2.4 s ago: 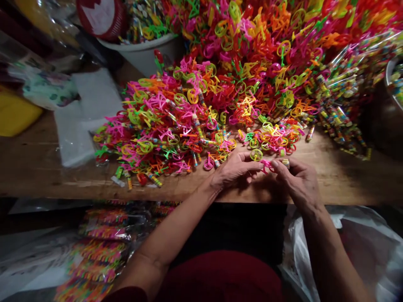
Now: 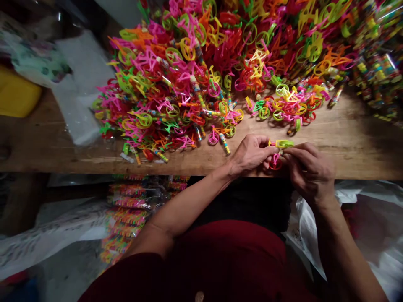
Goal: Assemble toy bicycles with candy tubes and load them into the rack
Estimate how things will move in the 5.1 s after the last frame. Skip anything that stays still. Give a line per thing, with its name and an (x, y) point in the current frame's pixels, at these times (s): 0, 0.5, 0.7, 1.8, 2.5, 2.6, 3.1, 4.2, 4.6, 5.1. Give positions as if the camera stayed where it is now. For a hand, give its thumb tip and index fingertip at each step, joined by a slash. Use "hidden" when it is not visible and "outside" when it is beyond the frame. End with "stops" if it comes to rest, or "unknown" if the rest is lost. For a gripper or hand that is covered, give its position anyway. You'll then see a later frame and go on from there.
pink toy bicycle with red and lime wheels: (277, 154) outside hidden hidden hidden hidden hidden hidden hidden hidden
pink toy bicycle with lime wheels: hidden hidden hidden (279, 112) (271, 131) (273, 134) (269, 135) hidden hidden hidden
candy tube: (336, 96) (336, 96) (336, 96) (333, 93) (284, 127) (285, 130) (280, 132) hidden hidden hidden
left hand: (283, 150)/(277, 153) outside outside (276, 114)/(276, 115) (273, 128)/(274, 129) (275, 129)/(275, 130) (274, 129)/(270, 133) outside (300, 88)/(296, 90) (294, 63)/(295, 66)
right hand: (285, 157)/(277, 156) (298, 122)/(305, 124) (294, 126)/(297, 127) (329, 99)/(332, 103) (287, 133)/(285, 126) (287, 133)/(284, 128) (283, 138)/(278, 130) (328, 121)/(320, 116) (359, 101)/(351, 99) (360, 72)/(361, 70)

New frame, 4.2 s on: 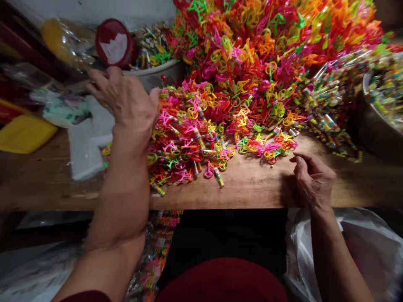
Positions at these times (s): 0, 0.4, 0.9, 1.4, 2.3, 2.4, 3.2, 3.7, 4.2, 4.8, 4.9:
pink toy bicycle with yellow wheels: hidden hidden hidden hidden (254, 140) (258, 145) (255, 152) (263, 159) (263, 160) (265, 173) (265, 175)
candy tube: hidden hidden hidden (275, 165) (292, 160) (294, 159) (294, 155) (279, 171) (267, 173) (302, 182) (301, 181)
left hand: (168, 87)/(155, 76) (276, 133)/(274, 134) (267, 120)/(269, 122) (268, 169)/(257, 163) (252, 133)/(252, 139) (253, 140)/(254, 144) (253, 146)/(254, 149) (266, 157)/(259, 158) (262, 155)/(261, 156) (275, 177)/(269, 178) (275, 180)/(267, 182)
right hand: (299, 158)/(294, 153) (319, 143)/(314, 141) (316, 122)/(317, 121) (264, 170)/(263, 166) unknown

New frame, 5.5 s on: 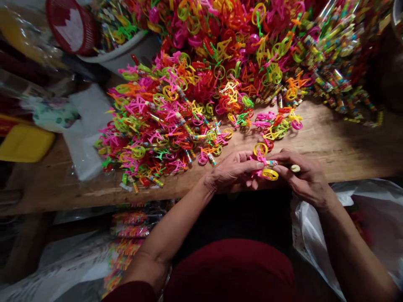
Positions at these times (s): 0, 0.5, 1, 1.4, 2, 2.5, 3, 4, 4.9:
pink toy bicycle with yellow wheels: (264, 163) (264, 171) (268, 188) (262, 186) (123, 79) hidden hidden hidden hidden
candy tube: (272, 163) (271, 172) (272, 188) (269, 183) hidden hidden hidden hidden hidden
candy tube: (295, 169) (292, 184) (294, 204) (281, 203) (274, 167) (279, 164) (269, 139) hidden (271, 151)
green toy bicycle with yellow and red wheels: hidden hidden hidden hidden hidden hidden (248, 131) (255, 144) (264, 152)
left hand: (271, 166)/(267, 170) (271, 175)/(265, 179) (277, 192)/(267, 195) (266, 195)/(261, 196) (123, 93)/(105, 71) (232, 117)/(233, 120) (245, 128)/(244, 129) (255, 154)/(264, 146) (271, 151)/(272, 155)
right hand: (273, 167)/(266, 164) (273, 177)/(265, 171) (291, 192)/(273, 192) (282, 192)/(268, 195) (264, 161)/(257, 160) (264, 159)/(259, 158) (262, 144)/(256, 138) (264, 160)/(253, 149) (273, 153)/(269, 150)

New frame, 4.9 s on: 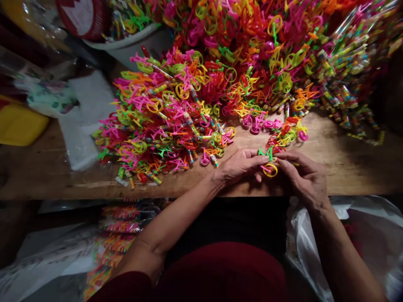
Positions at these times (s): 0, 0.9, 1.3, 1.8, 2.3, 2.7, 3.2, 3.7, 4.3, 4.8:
candy tube: (276, 159) (286, 168) (295, 170) (295, 172) (287, 175) hidden hidden hidden hidden hidden
green toy bicycle with yellow and red wheels: (268, 159) (270, 164) (276, 165) (274, 171) (267, 176) (156, 74) hidden hidden hidden hidden
yellow toy bicycle with lime and red wheels: hidden hidden hidden hidden hidden (279, 141) (274, 145) (263, 148) (264, 153) (259, 147)
left hand: (277, 160)/(276, 163) (273, 165)/(278, 168) (275, 167)/(279, 172) (277, 171)/(278, 174) (278, 177)/(271, 177) (149, 81)/(140, 75) (279, 140)/(278, 152) (272, 147)/(267, 149) (265, 153)/(266, 154) (263, 147)/(259, 147)
right hand: (278, 161)/(273, 158) (281, 169)/(280, 165) (282, 172)/(282, 166) (286, 175)/(281, 170) (277, 177)/(271, 172) (273, 150)/(282, 151) (271, 157)/(274, 154) (326, 132)/(319, 131) (294, 109)/(298, 111) (292, 103)/(294, 109)

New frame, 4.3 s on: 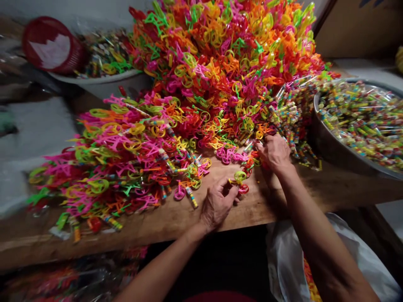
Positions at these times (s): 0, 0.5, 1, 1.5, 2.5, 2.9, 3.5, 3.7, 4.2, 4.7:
yellow toy bicycle with lime and red wheels: (239, 182) (234, 177) (237, 185) (239, 187) (243, 195) (201, 152) hidden hidden hidden hidden
candy tube: hidden hidden (256, 177) (248, 187) (253, 197) (218, 161) hidden hidden hidden hidden
toy bicycle with pink wheels: hidden hidden hidden hidden hidden hidden hidden (235, 165) (231, 169) (238, 176)
left hand: (238, 184)/(240, 184) (235, 181)/(233, 179) (240, 190)/(237, 189) (241, 192)/(240, 190) (245, 200)/(244, 202) (201, 159)/(200, 163) (229, 161)/(225, 152) (225, 162)/(225, 153) (225, 174)/(226, 162) (236, 184)/(239, 171)
right hand: (259, 143)/(263, 144) (257, 139)/(260, 143) (251, 177)/(250, 178) (248, 189)/(250, 185) (253, 203)/(244, 203) (256, 182)/(251, 175) unknown

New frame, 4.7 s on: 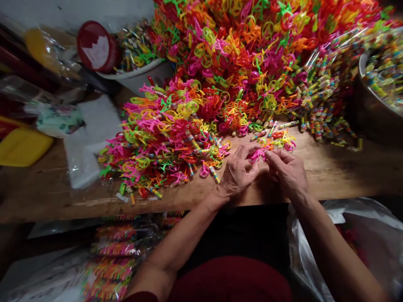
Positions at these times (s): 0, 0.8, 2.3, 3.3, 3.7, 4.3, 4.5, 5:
toy bicycle with pink wheels: (259, 154) (253, 163) (267, 170) (207, 123) hidden hidden hidden hidden
candy tube: hidden hidden (272, 167) (223, 126) hidden hidden hidden hidden
left hand: (258, 162)/(261, 149) (253, 154)/(255, 155) (268, 167)/(273, 166) (212, 121)/(206, 122) (219, 105)/(223, 107) (237, 119)/(235, 121) (251, 122)/(249, 121) (240, 118)/(247, 115)
right hand: (263, 151)/(267, 160) (262, 169)/(255, 155) (275, 167)/(272, 167) (278, 160)/(276, 158) (286, 147)/(284, 150) (270, 125)/(270, 123) (277, 123)/(278, 121) (286, 154)/(282, 151)

